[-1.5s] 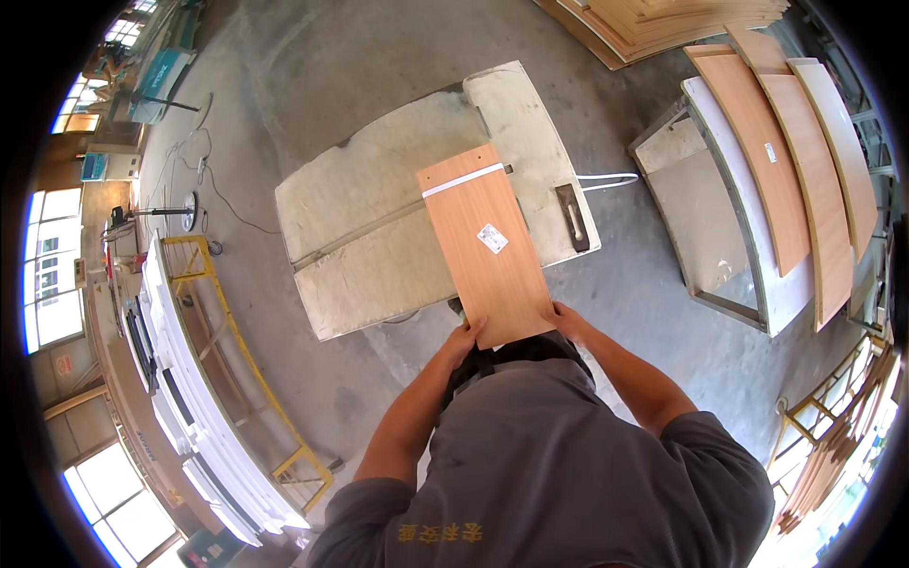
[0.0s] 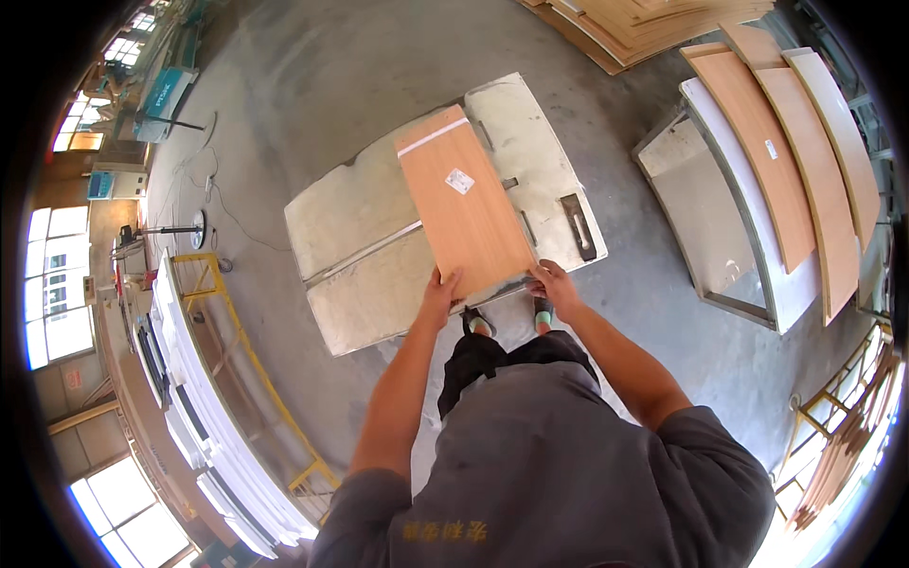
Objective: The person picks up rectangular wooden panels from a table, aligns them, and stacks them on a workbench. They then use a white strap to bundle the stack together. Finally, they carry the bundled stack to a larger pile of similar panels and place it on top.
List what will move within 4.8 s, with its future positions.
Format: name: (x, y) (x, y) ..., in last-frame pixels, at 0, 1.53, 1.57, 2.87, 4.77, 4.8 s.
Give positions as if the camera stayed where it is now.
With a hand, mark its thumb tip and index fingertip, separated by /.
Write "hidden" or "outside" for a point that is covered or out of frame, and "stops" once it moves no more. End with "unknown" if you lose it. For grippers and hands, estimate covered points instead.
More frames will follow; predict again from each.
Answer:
small bundle of wooden panels: (463, 202) (460, 173) stops
white plastic strap: (366, 250) (312, 194) (353, 205) (246, 184) (426, 170) (438, 167)
left hand: (458, 271)/(451, 263) (338, 230)/(344, 209) (308, 232)/(315, 210) (44, 331)/(56, 335) (370, 161)/(377, 167) (381, 156)/(389, 162)
right hand: (534, 270)/(530, 271) (417, 214)/(396, 197) (451, 194)/(438, 180) (522, 178)/(520, 175) (631, 420)/(631, 422) (630, 425)/(629, 427)

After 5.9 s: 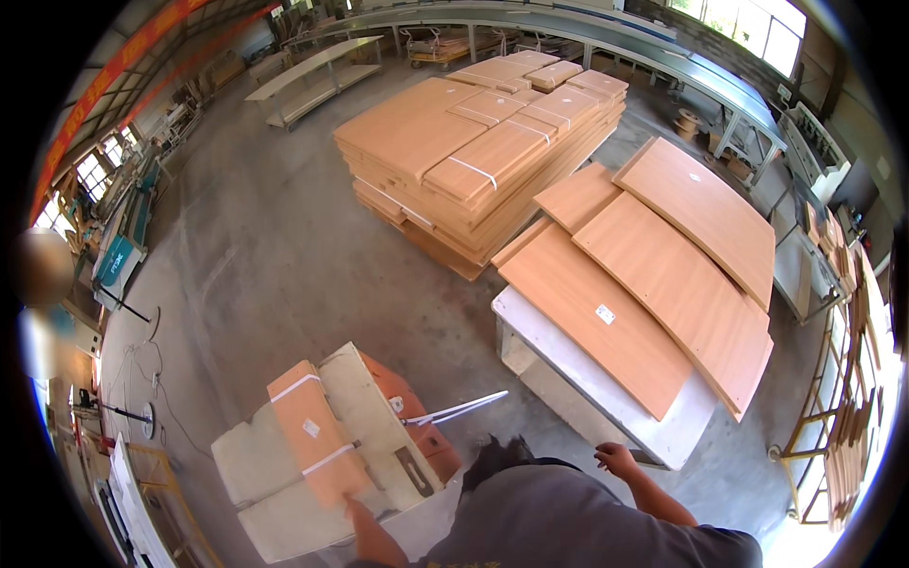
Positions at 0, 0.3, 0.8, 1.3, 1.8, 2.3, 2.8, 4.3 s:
small bundle of wooden panels: (317, 433) (324, 440) (334, 443) (332, 443) (331, 443) (330, 440) (331, 456) (302, 404)
left hand: (343, 492)/(357, 503) (350, 498)/(364, 500) (357, 495)/(372, 503) (352, 492)/(369, 499) (351, 493)/(364, 502) (350, 492)/(359, 502) (350, 503)/(363, 509) (312, 364)/(310, 375)
right hand: (598, 455)/(597, 452) (576, 414)/(575, 410) (543, 355)/(544, 355) (524, 335)/(524, 336) (524, 347)/(524, 346) (521, 351)/(521, 350) (493, 358)/(493, 354) (415, 288)/(416, 289)

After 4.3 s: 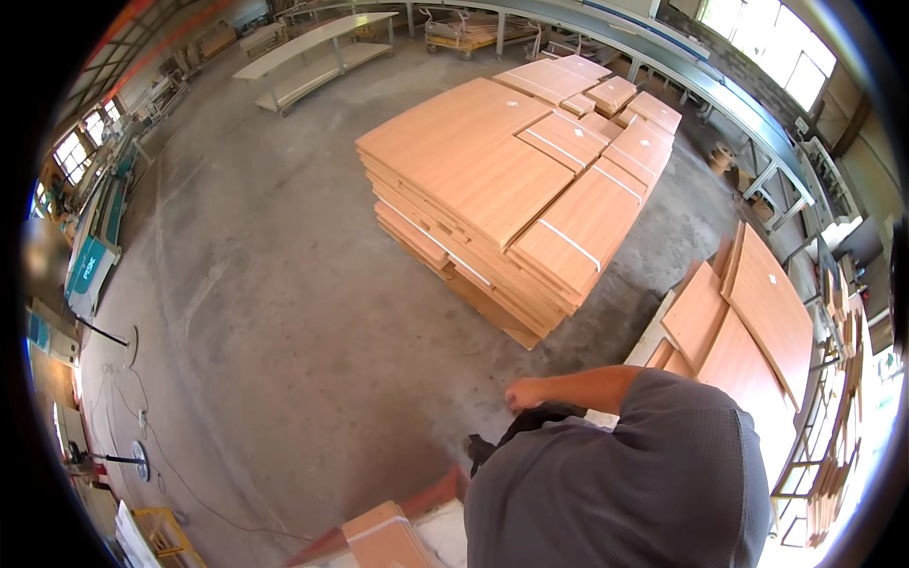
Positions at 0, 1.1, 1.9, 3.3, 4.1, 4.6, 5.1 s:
small bundle of wooden panels: (391, 545) (511, 195) (527, 193) (604, 122) (604, 129) stops
white plastic strap: hidden (515, 186) (534, 179) (609, 114) (612, 129) (608, 131) (605, 133)
left hand: (391, 501)/(384, 505) (474, 215)/(465, 222) (499, 199)/(487, 218) (596, 122)/(583, 129) (598, 128)/(588, 119) (594, 128)/(584, 120) (591, 128)/(580, 124)
right hand: (516, 409)/(512, 405) (614, 281)/(611, 280) (631, 234)/(627, 236) (636, 165)/(638, 157) (640, 164)/(641, 154) (640, 165)/(641, 155) (640, 146)/(641, 134)

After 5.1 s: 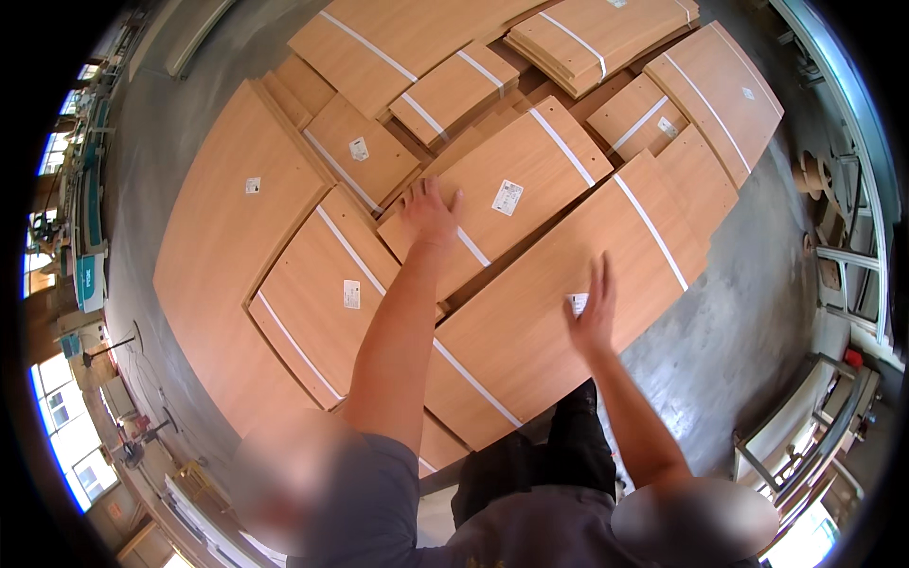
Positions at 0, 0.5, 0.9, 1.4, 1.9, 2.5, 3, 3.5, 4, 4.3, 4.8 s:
small bundle of wooden panels: (496, 196) (489, 187) (500, 179) (494, 186) (509, 173) stops
white plastic strap: (472, 247) (441, 203) (448, 193) (459, 246) (460, 214) stops
long bundle of wooden panels: (561, 301) (561, 301) (561, 301) (561, 301) (565, 295) (567, 288) (581, 289) stops
left hand: (458, 196)/(433, 179) (477, 247)/(447, 216) (477, 230)/(437, 201) (451, 200)/(409, 174) (545, 388)/(541, 351) (558, 407)/(533, 374) (630, 463)/(612, 461) (720, 331)/(707, 317) (709, 322)/(687, 303) (679, 241)/(652, 206) (652, 193)/(622, 173)
right hand: (569, 298)/(597, 259) (568, 160)/(584, 135) (583, 164)/(594, 124) (646, 267)/(659, 229) (668, 263)/(661, 260) (668, 323)/(668, 302) (718, 297)/(714, 294) (772, 244)/(772, 245) (760, 298)/(755, 300) (765, 290)/(757, 289) (741, 345)/(733, 347)

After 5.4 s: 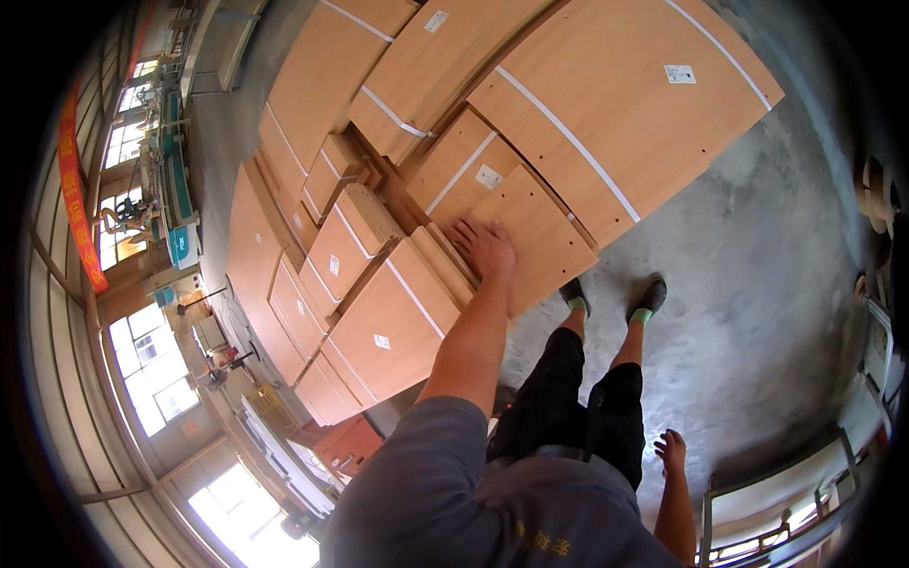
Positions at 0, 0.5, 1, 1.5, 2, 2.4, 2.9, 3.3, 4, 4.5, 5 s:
left hand: (498, 220)/(462, 214) (524, 240)/(495, 208) (517, 274)/(516, 266) (500, 313)/(487, 286) (575, 437)/(574, 431) (689, 491)/(691, 486) (637, 514)/(639, 510) outside (482, 527)/(470, 530) (481, 540)/(469, 541) (482, 556)/(483, 561)
right hand: (667, 433)/(665, 428) (694, 397)/(695, 388) (717, 409)/(719, 400) (788, 291)/(783, 290) (712, 231)/(714, 233) (575, 382)/(568, 368) (459, 511)/(440, 505) (461, 500)/(437, 494) (689, 446)/(688, 437) (513, 488)/(505, 477) (390, 495)/(377, 484)

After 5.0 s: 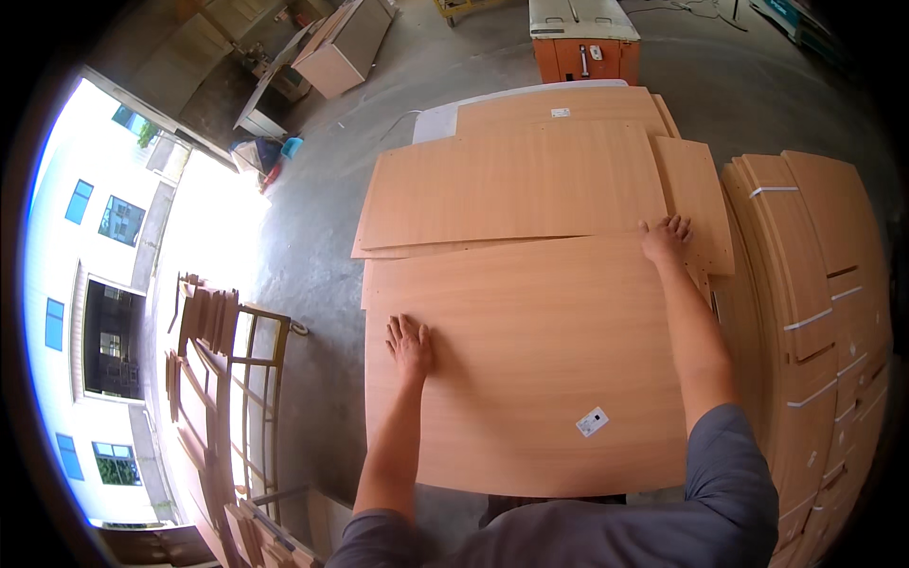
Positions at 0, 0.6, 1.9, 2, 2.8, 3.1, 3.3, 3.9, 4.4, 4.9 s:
large wooden panel: (511, 185) (491, 185) (699, 473) (702, 496) outside outside outside (751, 560) stops
left hand: (424, 328)/(399, 316) (384, 242)/(359, 239) (498, 292)/(508, 275) (537, 300)/(552, 288) (728, 554)/(726, 551) (739, 546)/(735, 543) (748, 529)/(743, 527) (733, 547)/(754, 524) (743, 531)/(737, 521) (738, 543)/(732, 530)
right hand: (647, 226)/(673, 215) (648, 210)/(667, 191) outside outside unknown

